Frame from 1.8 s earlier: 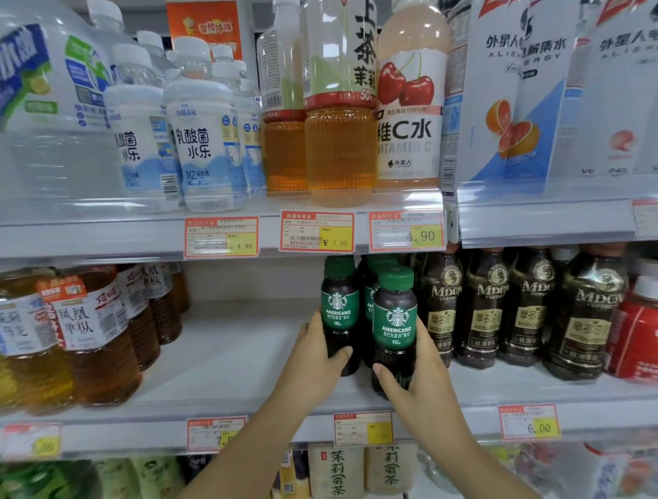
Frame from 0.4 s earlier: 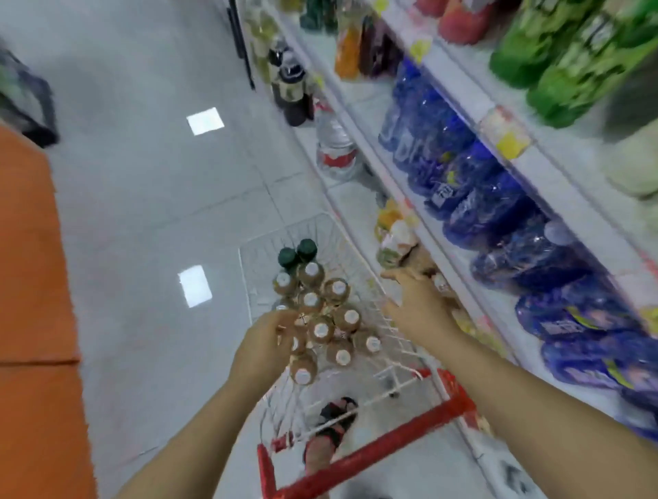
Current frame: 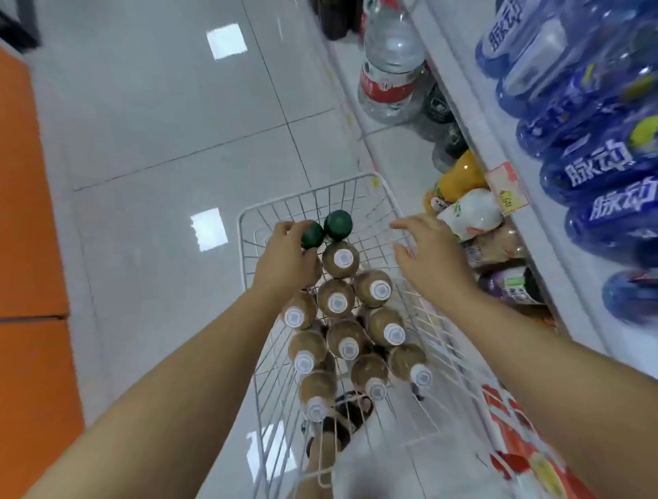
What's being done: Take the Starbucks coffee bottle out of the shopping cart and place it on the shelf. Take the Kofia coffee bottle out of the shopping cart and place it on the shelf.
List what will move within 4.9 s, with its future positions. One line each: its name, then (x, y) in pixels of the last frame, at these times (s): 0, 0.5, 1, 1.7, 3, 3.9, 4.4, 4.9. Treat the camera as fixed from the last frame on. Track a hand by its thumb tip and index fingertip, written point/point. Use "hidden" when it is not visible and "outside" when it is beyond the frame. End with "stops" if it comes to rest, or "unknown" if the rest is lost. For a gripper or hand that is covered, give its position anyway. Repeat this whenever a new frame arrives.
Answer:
green-capped Starbucks coffee bottle: (311, 235) (313, 234) (377, 228) hidden hidden hidden hidden hidden
green-capped Starbucks coffee bottle: (338, 224) (342, 228) (562, 296) hidden hidden hidden hidden hidden
left hand: (312, 247)/(310, 219) (311, 244)/(311, 216) (395, 246)/(390, 178) unknown
right hand: (398, 243)/(391, 221) (347, 232)/(344, 209) (566, 283)/outside unknown

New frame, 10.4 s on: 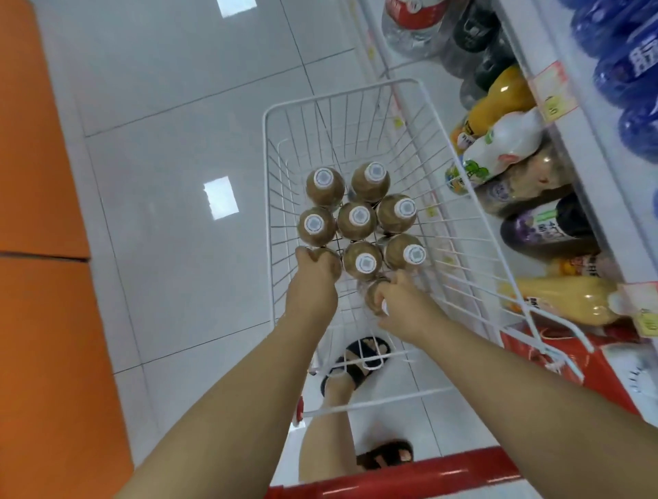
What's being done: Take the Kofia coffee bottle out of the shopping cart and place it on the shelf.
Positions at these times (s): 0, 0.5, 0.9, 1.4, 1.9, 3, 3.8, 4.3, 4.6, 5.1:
white-capped Kofia coffee bottle: (327, 263) (416, 383) hidden hidden hidden hidden hidden hidden hidden hidden
white-capped Kofia coffee bottle: (379, 296) outside hidden hidden hidden hidden hidden hidden hidden hidden
white-capped Kofia coffee bottle: (317, 225) (317, 225) (317, 225) (317, 225) (317, 225) (317, 225) (317, 225) (317, 225) (320, 221) (333, 251)
white-capped Kofia coffee bottle: (405, 253) (405, 253) (405, 253) (405, 253) (405, 253) (405, 253) (405, 253) (405, 253) (405, 252) (423, 278)
left hand: (320, 277)/(331, 264) (434, 377)/(420, 374) unknown
right hand: (380, 314)/(377, 297) (657, 381)/outside unknown

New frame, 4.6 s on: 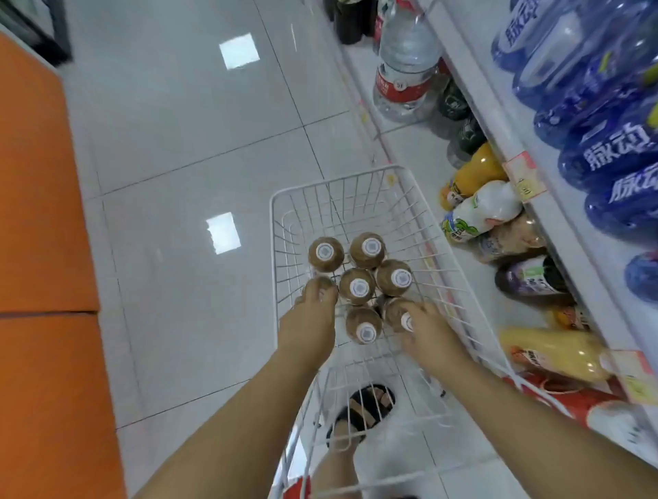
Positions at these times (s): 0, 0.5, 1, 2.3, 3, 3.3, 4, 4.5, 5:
white-capped Kofia coffee bottle: (322, 290) (336, 328) hidden hidden hidden hidden hidden hidden hidden
white-capped Kofia coffee bottle: (401, 315) (422, 353) hidden hidden hidden hidden hidden hidden hidden
left hand: (321, 319)/(332, 290) (348, 328)/(340, 316) unknown
right hand: (403, 334)/(395, 310) (428, 354)/(421, 333) unknown

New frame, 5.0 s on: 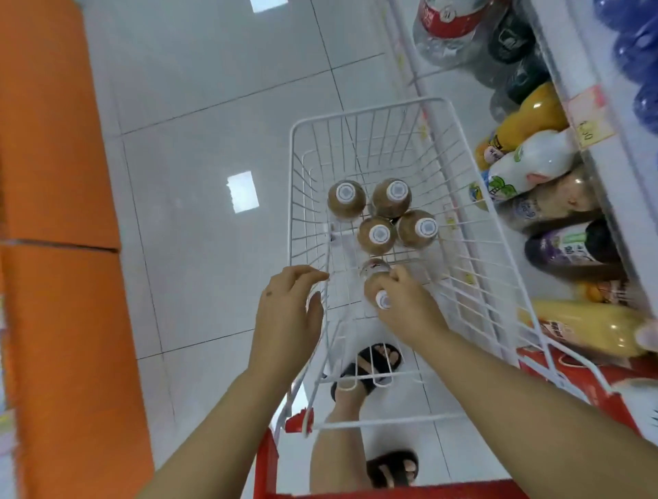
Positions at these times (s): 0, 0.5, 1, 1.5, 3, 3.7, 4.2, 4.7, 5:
white-capped Kofia coffee bottle: (377, 236) (382, 234) (507, 391) hidden hidden hidden hidden hidden hidden
white-capped Kofia coffee bottle: (378, 286) (465, 307) hidden hidden hidden hidden hidden hidden hidden
left hand: (313, 297)/(325, 277) (375, 247)/(387, 227) (572, 409)/(565, 318) unknown
right hand: (382, 304)/(372, 288) (460, 318)/(463, 316) unknown

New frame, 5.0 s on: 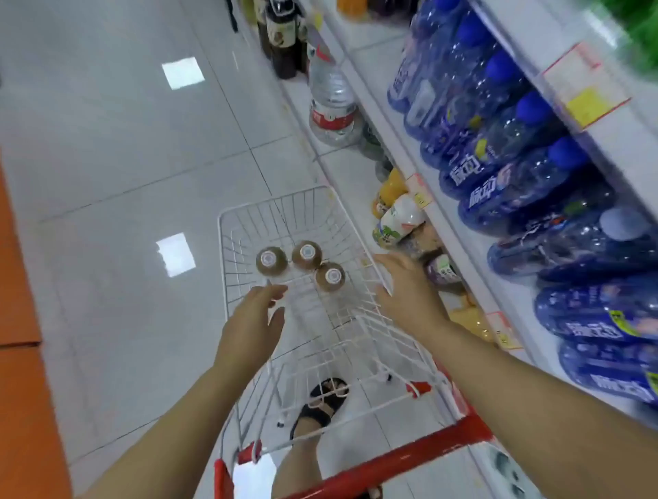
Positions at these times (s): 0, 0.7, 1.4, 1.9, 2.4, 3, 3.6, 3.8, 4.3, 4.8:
white-capped Kofia coffee bottle: (271, 261) (279, 291) (317, 368) hidden hidden hidden hidden hidden hidden hidden
white-capped Kofia coffee bottle: (330, 277) (328, 279) (384, 319) hidden hidden hidden hidden hidden hidden hidden
left hand: (280, 307)/(285, 285) (286, 296)/(282, 285) (345, 371)/(343, 352) unknown
right hand: (376, 284)/(372, 254) (339, 290)/(331, 264) (419, 326)/(413, 300) unknown

